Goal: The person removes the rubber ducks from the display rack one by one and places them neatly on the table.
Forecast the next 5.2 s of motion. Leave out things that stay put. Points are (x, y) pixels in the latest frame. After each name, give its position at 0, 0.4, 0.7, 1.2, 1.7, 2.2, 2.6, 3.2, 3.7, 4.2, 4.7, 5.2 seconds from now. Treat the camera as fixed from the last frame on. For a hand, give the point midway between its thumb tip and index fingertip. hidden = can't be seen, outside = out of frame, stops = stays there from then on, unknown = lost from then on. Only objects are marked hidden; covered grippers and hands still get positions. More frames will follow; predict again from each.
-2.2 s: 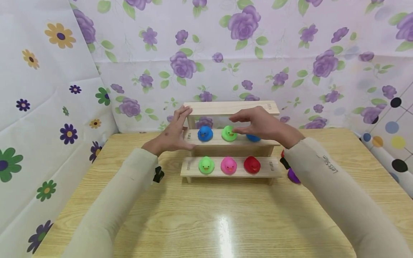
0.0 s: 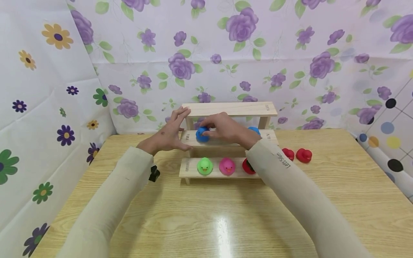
blue rubber duck: (203, 134) (208, 129) (216, 126) (229, 124) (247, 126) (262, 130) (272, 132) (290, 141) (304, 149) (312, 158) (315, 162) (321, 162)
right hand: (199, 132) (205, 126) (215, 123) (228, 122) (246, 126) (261, 128) (271, 131) (289, 141) (303, 148) (312, 158) (314, 161) (320, 161)

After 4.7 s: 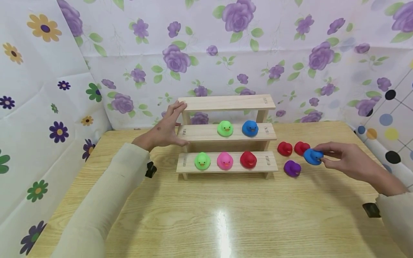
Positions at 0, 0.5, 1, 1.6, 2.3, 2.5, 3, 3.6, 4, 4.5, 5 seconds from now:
blue rubber duck: (313, 156) (318, 156) (324, 151) (317, 148) stops
right hand: (312, 155) (318, 155) (323, 149) (316, 147) (316, 147) (316, 145) (311, 138) (292, 130) (280, 126) (256, 123) (240, 123)

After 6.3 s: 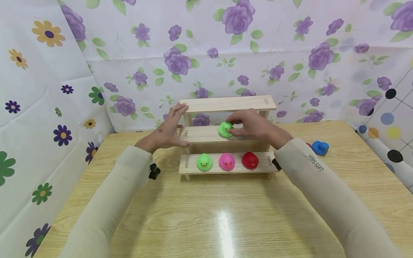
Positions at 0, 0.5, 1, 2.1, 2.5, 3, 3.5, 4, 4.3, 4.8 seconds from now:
green rubber duck: (226, 130) (229, 127) (237, 125) (262, 128) (271, 130) (284, 135) (297, 143) (307, 151) (313, 156) (314, 165)
right hand: (224, 129) (228, 125) (237, 123) (262, 128) (271, 130) (284, 136) (296, 143) (307, 151) (312, 156) (314, 164)

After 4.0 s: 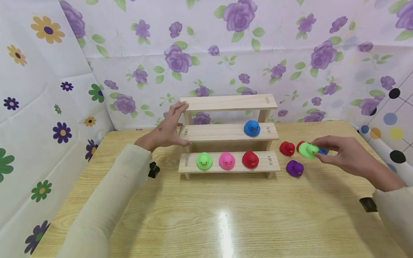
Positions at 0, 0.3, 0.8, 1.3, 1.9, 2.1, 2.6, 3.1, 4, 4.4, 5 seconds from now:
green rubber duck: (308, 150) (314, 156) (316, 165) stops
blue rubber duck: (252, 128) (252, 128) (252, 128) (252, 128) (252, 128) (252, 128) (252, 128) (252, 128) (251, 128) (251, 129) (261, 130)
right hand: (308, 151) (313, 156) (315, 164) (315, 167) (314, 158) (308, 152) (287, 142) (269, 132) (252, 128) (248, 128) (259, 129)

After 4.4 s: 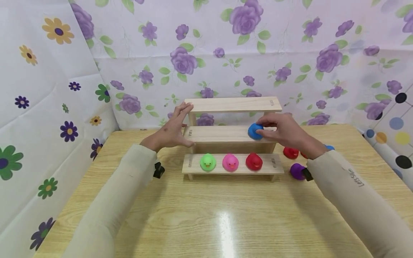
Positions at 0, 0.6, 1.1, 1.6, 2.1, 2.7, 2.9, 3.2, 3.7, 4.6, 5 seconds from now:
blue rubber duck: (256, 131) (266, 132) (280, 134) (293, 137) (300, 138) (310, 141) (315, 142) (326, 144) (337, 153) (341, 169) (339, 169)
right hand: (253, 130) (264, 131) (277, 133) (291, 136) (298, 138) (307, 139) (313, 141) (323, 142) (336, 151) (337, 166) (337, 167)

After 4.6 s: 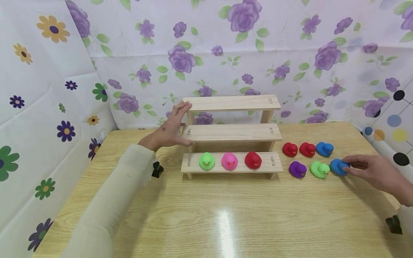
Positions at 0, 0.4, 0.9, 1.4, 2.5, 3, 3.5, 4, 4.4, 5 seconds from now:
right hand: (336, 164) (335, 165) (332, 156) (309, 150) (260, 148) (244, 150) (232, 152) (218, 157) (208, 160) (203, 162)

